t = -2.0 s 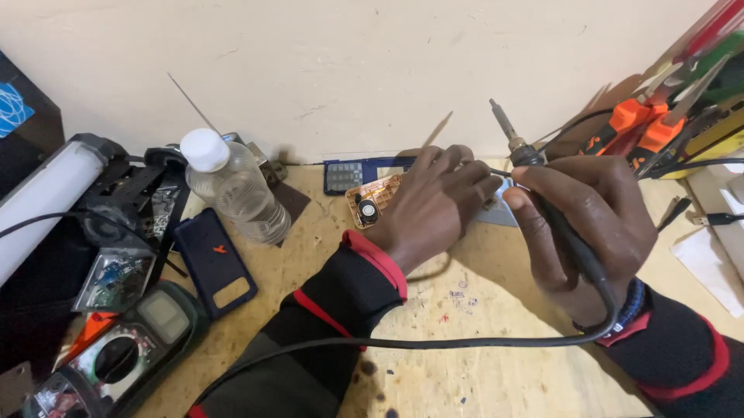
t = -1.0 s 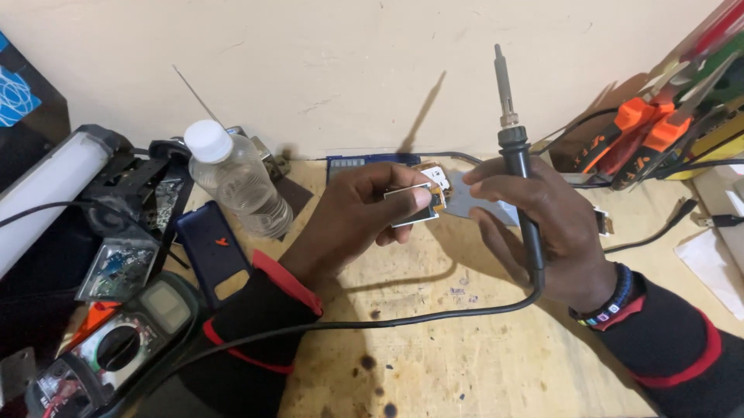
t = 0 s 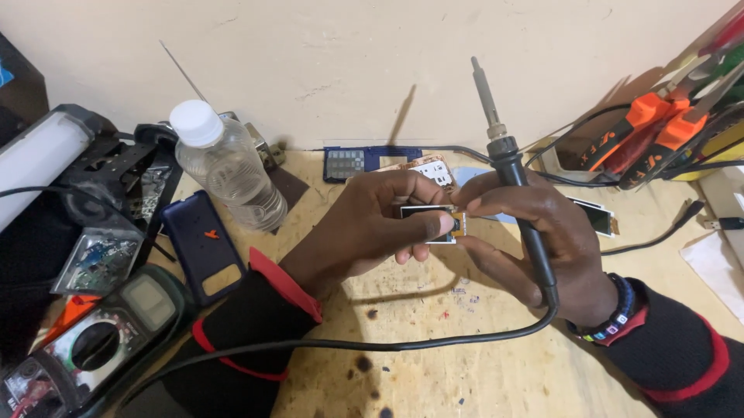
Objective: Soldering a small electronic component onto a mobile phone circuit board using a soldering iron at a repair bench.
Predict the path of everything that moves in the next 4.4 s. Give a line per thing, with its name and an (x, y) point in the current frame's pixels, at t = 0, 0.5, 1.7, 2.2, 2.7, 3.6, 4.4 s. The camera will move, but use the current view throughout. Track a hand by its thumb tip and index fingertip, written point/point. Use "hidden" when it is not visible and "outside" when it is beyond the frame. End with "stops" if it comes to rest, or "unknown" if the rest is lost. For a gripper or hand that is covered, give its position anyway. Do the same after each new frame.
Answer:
black soldering iron: (513, 178) (512, 177) (519, 173) (534, 168) (530, 169) (482, 184) (535, 172)
copper-coloured phone body with circuit board: (423, 172) (423, 172) (423, 172) (423, 172) (401, 186) (421, 218) (465, 254)
small LCD screen with flex cable: (430, 224) (430, 226) (394, 159) (347, 125) (358, 171) hidden hidden
left hand: (450, 221)/(451, 216) (450, 223)/(453, 223) (409, 163)/(408, 173) (365, 128)/(345, 141) (406, 200)/(367, 157) (400, 228)/(405, 192) (419, 198)/(403, 207)
right hand: (466, 238)/(475, 207) (474, 232)/(475, 208) (478, 210)/(479, 199) (485, 203)/(491, 190) (484, 203)/(489, 191) (453, 228)/(450, 193) (525, 208)/(499, 202)

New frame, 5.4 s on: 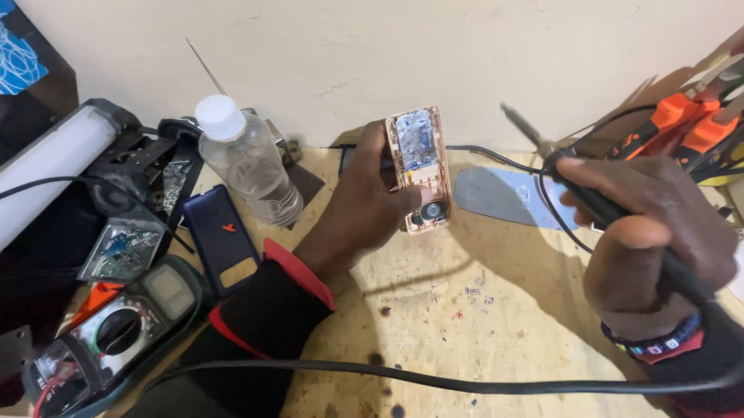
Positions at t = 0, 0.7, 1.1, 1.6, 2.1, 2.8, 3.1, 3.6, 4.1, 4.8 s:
black soldering iron: (593, 195) (520, 238) (516, 245) (507, 243) (500, 243) (491, 244) stops
left hand: (431, 193)/(419, 137) (427, 175)/(423, 125) (435, 177)/(416, 121) (436, 183)/(418, 126) (435, 181)/(422, 161) (435, 181)/(411, 167) (436, 181)/(415, 165) (435, 181)/(427, 138) (437, 180)/(427, 136) (436, 182)/(410, 166)
right hand: (648, 235)/(561, 169) (484, 233)/(504, 207) (490, 237)/(508, 213) (481, 234)/(497, 210) (471, 239)/(483, 210) (466, 241)/(465, 223) stops

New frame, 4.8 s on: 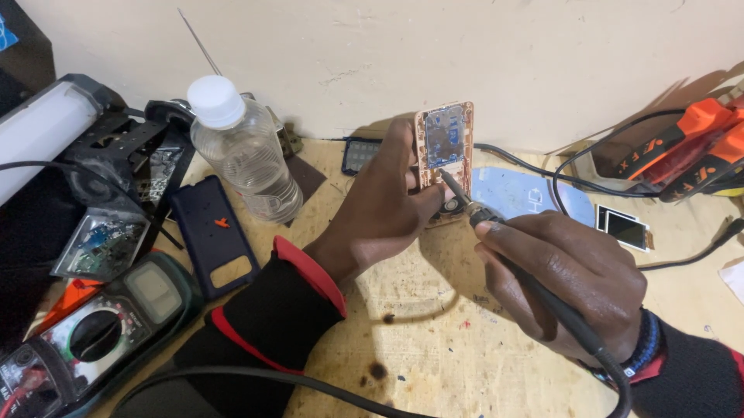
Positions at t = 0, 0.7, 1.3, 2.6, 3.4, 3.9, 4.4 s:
left hand: (447, 184)/(422, 167) (443, 186)/(424, 136) (450, 185)/(423, 119) (454, 184)/(433, 117) (452, 184)/(439, 122) (450, 185)/(425, 119) (452, 184)/(435, 121)

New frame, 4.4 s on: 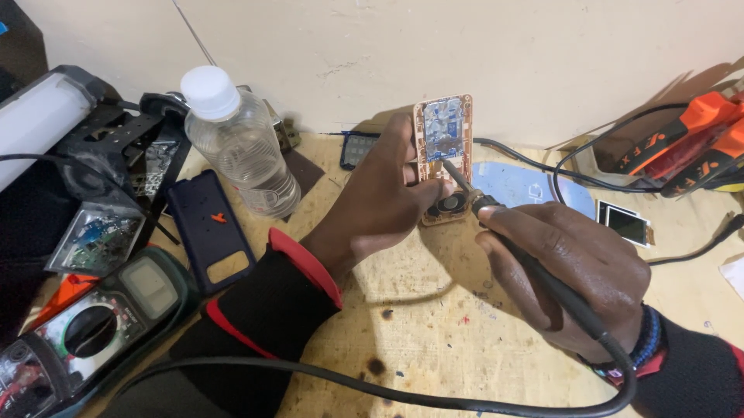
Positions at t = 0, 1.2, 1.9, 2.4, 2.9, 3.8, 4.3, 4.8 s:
left hand: (452, 179)/(434, 115) (452, 181)/(422, 109) (453, 183)/(434, 115) (452, 180)/(423, 111) (453, 184)/(417, 108) (454, 182)/(426, 109) (453, 184)/(423, 114) (454, 183)/(421, 113)

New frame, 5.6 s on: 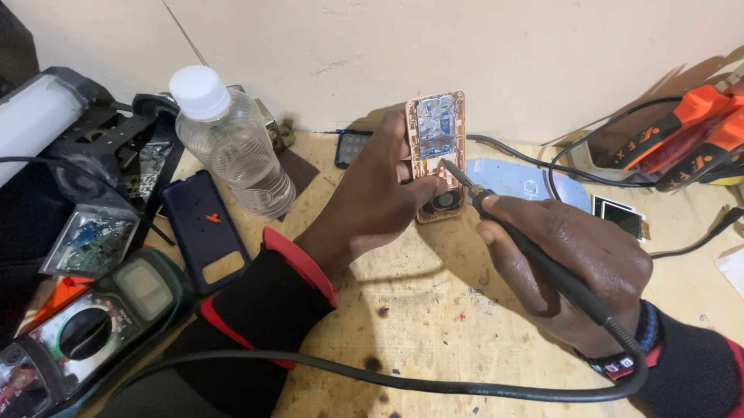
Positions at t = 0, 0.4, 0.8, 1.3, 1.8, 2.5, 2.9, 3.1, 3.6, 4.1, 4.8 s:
left hand: (447, 181)/(409, 104) (449, 183)/(408, 111) (448, 179)/(415, 106) (449, 182)/(409, 106) (447, 185)/(409, 108) (446, 184)/(408, 108) (447, 182)/(416, 112) (447, 183)/(411, 111) (449, 184)/(413, 109) (451, 180)/(432, 123) (449, 180)/(432, 122)

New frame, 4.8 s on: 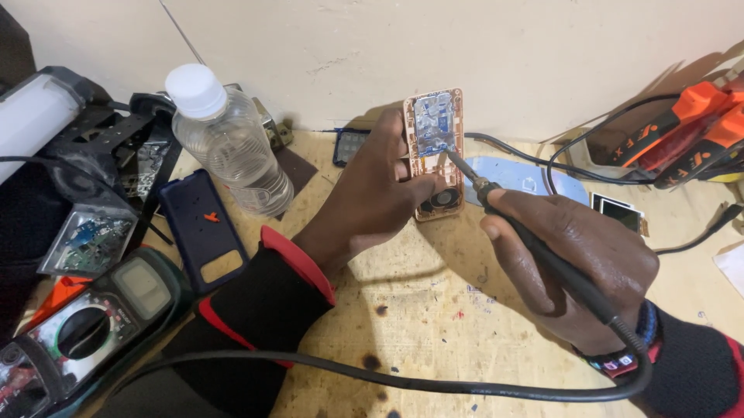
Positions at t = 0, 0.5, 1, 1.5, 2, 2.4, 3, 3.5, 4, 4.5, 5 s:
left hand: (446, 177)/(430, 119) (448, 180)/(419, 105) (447, 180)/(415, 106) (447, 180)/(410, 109) (447, 180)/(412, 107) (447, 182)/(408, 107) (445, 180)/(413, 111) (447, 181)/(410, 102) (448, 180)/(414, 104) (447, 179)/(419, 105) (446, 176)/(412, 101)

